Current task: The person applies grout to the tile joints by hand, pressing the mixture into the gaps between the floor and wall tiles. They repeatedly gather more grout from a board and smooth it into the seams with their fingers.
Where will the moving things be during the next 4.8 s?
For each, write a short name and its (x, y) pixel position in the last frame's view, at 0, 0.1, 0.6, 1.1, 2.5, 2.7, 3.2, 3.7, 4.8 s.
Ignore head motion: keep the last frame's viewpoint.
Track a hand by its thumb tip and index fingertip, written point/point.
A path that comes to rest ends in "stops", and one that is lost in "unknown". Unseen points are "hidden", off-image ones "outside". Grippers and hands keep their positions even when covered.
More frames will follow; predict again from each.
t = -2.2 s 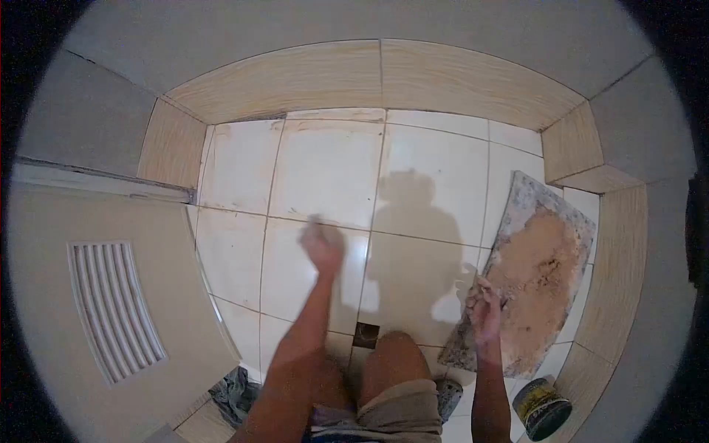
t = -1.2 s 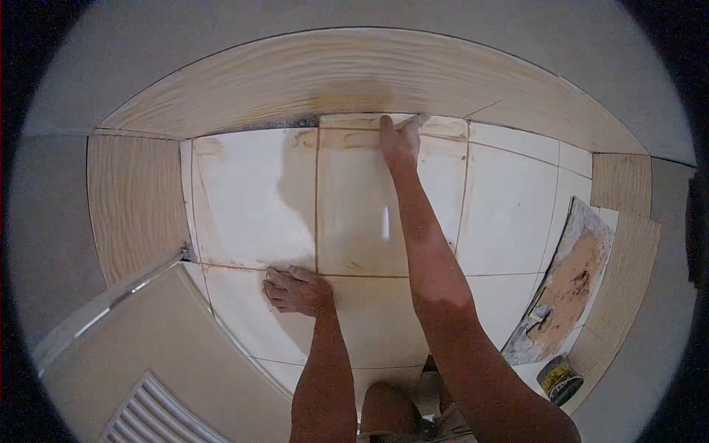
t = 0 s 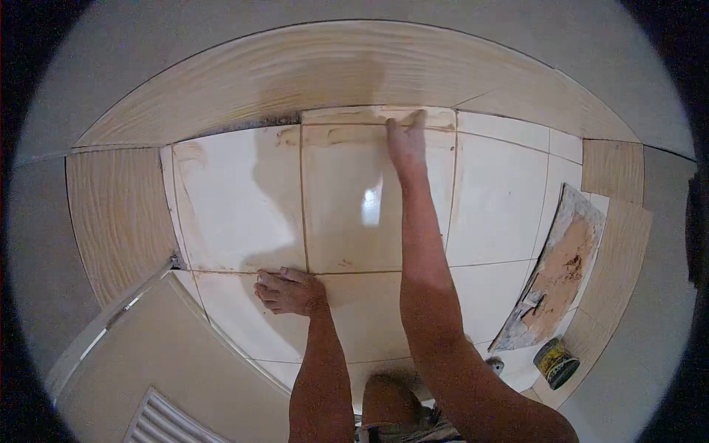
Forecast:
right hand: (387, 115)/(423, 113) (367, 115)/(405, 104) (409, 131)/(433, 114) (326, 174)/(344, 131) (419, 157)/(427, 130) (455, 173)/(461, 151) (448, 168)/(451, 149) (466, 134)/(463, 114) (452, 155)/(465, 134)

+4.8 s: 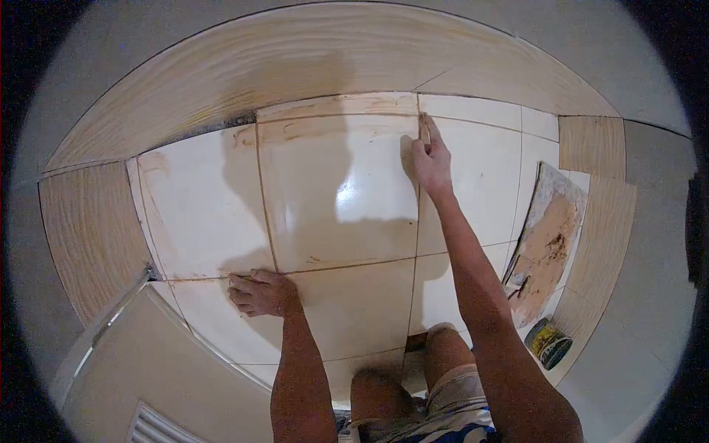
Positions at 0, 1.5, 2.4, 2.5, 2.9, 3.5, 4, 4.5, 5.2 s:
right hand: (415, 140)/(428, 117) (349, 116)/(391, 95) (535, 236)/(546, 231) (544, 249)/(557, 245) (535, 245)/(550, 239) (397, 155)/(388, 143) (547, 239)/(560, 234) (536, 241)/(540, 240) (363, 103)/(380, 83)

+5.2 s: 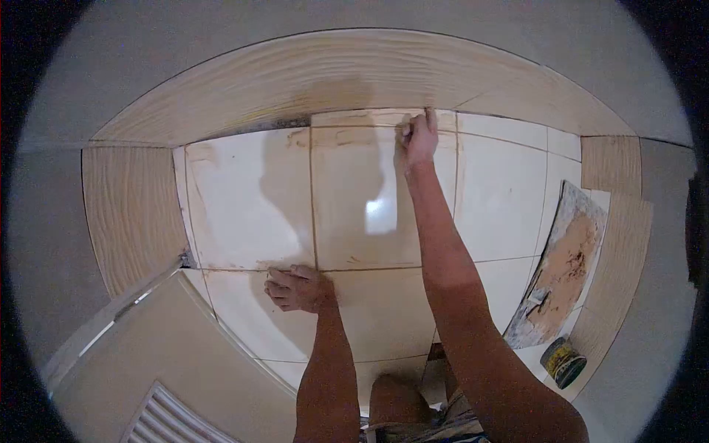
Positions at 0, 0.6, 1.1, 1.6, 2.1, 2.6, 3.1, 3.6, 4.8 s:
small grout trowel: (537, 299) (537, 299) (537, 299) (537, 299) (537, 299) (537, 299) (534, 297) (538, 296) (523, 296)
right hand: (411, 118)/(425, 101) (355, 121)/(398, 109) (359, 118)/(397, 104) (313, 111)/(327, 89) (308, 129)/(321, 107) (511, 219)/(519, 203) (554, 275)/(568, 269) (554, 272)/(565, 268) (326, 116)/(338, 101)

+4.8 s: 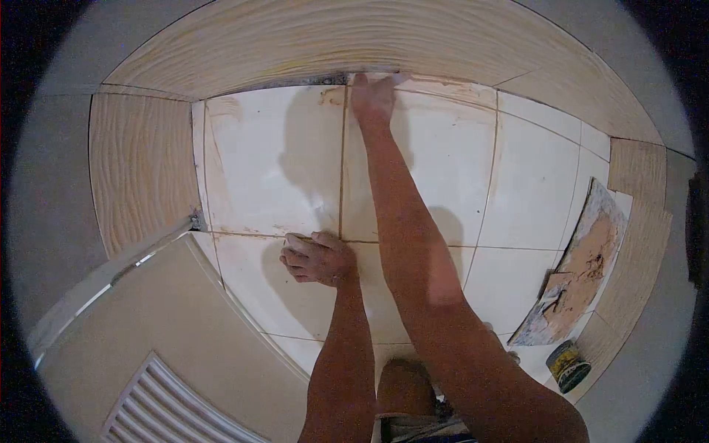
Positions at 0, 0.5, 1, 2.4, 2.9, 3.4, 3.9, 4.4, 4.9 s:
right hand: (365, 75)/(378, 63) (388, 76)/(423, 76) (365, 79)/(407, 69) (343, 79)/(360, 74) (315, 97)/(348, 72) (343, 70)/(384, 69) (334, 66)/(377, 70) (285, 88)/(321, 68) (366, 87)/(390, 80)

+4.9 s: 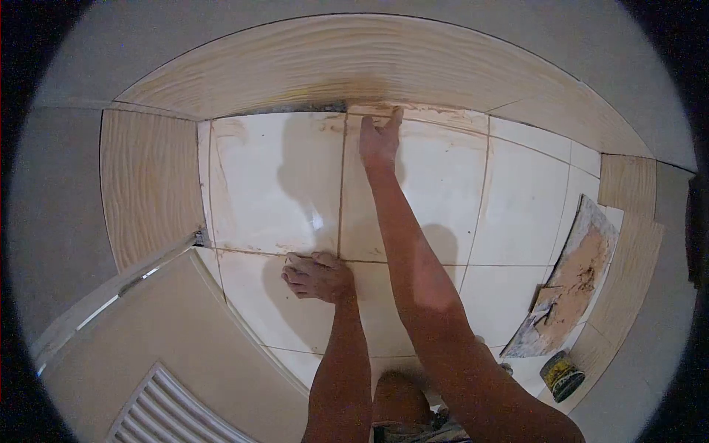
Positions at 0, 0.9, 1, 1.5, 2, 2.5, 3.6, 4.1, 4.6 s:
right hand: (365, 117)/(387, 108) (389, 111)/(397, 109) (399, 105)/(411, 105) (401, 130)/(427, 103) (419, 134)/(448, 107) (352, 142)/(365, 104) (455, 127)/(468, 115) (463, 108)/(466, 98) (507, 127)/(506, 120)

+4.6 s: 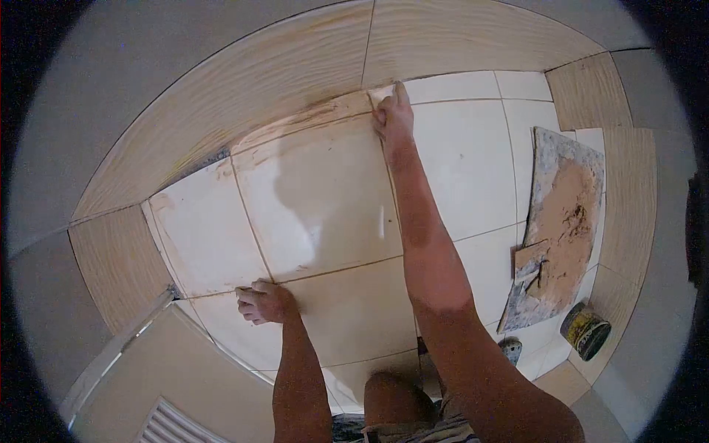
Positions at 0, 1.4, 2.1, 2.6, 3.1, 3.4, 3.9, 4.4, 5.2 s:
right hand: (381, 94)/(390, 85) (541, 198)/(558, 188) (556, 210)/(560, 209) (341, 97)/(372, 75) (317, 113)/(328, 97) (293, 142)/(320, 99) (381, 117)/(355, 90) (553, 239)/(558, 243) (531, 197)/(526, 197)

